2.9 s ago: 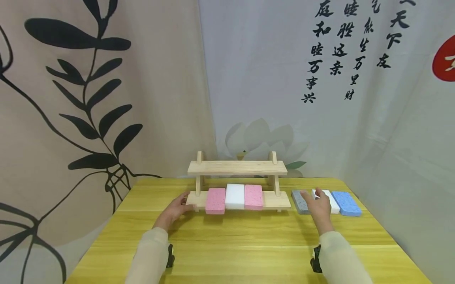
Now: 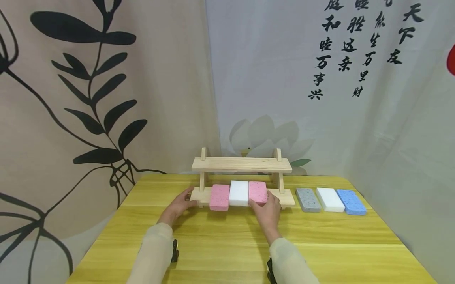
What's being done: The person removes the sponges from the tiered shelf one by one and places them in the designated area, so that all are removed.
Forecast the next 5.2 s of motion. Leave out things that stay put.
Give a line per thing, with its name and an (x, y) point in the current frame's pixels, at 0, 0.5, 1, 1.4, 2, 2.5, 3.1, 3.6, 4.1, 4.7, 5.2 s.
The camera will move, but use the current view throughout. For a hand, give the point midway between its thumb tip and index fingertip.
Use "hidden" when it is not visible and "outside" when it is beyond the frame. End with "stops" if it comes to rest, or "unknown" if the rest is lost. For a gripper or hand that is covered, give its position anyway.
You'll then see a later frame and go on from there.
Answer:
pink sponge: (258, 192) (258, 192) (258, 192) (263, 192) (279, 194) (300, 196) (317, 208) (318, 215) (320, 219) (319, 225) (315, 224)
right hand: (255, 196) (255, 196) (256, 197) (261, 196) (278, 199) (297, 201) (314, 214) (313, 219) (315, 223) (314, 226) (316, 221)

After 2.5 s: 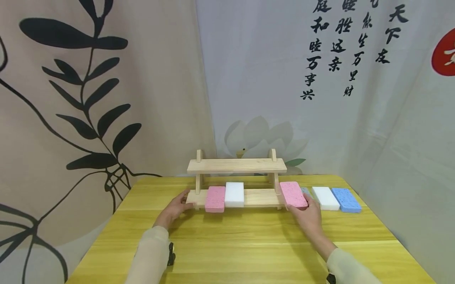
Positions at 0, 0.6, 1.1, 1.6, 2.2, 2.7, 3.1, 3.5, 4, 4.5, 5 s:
pink sponge: (293, 195) (309, 206) (310, 213) (311, 217) (310, 223) (305, 222) stops
right hand: (292, 200) (309, 212) (309, 218) (310, 221) (310, 225) (311, 220) (304, 212) (290, 206) (276, 197) (261, 193) (244, 192)

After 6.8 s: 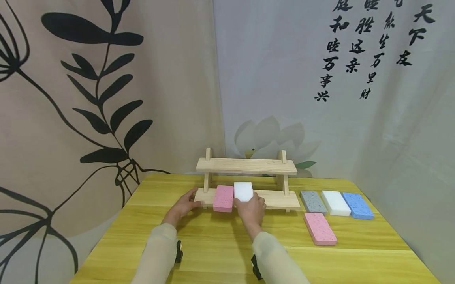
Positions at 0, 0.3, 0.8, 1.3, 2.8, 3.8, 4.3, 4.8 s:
white sponge: (243, 192) (245, 192) (252, 191) (266, 197) (323, 208) (351, 224) (351, 227) (349, 231)
right hand: (239, 197) (241, 196) (249, 196) (266, 199) (322, 211) (346, 224) stops

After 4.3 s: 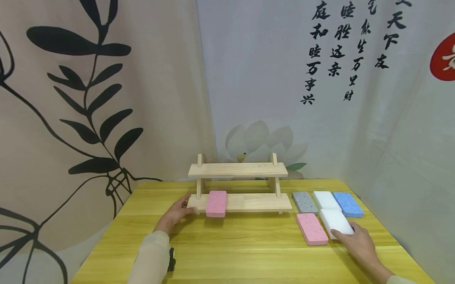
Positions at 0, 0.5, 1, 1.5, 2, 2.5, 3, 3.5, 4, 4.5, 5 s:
right hand: (336, 225) (339, 224) (335, 216) (314, 205) (294, 200) (272, 197) (252, 196) (231, 199) (217, 205) (211, 206) (211, 206)

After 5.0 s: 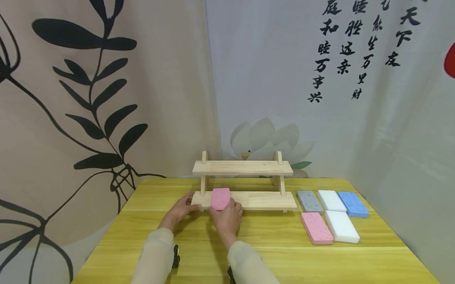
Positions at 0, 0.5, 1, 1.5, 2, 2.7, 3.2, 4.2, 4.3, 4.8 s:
pink sponge: (221, 200) (225, 198) (234, 196) (248, 195) (257, 195) (278, 202) (296, 204) (333, 206) (336, 207) (352, 211)
right hand: (215, 204) (221, 202) (231, 199) (246, 199) (257, 199) (277, 205) (296, 207) (334, 210) (336, 210) (353, 214)

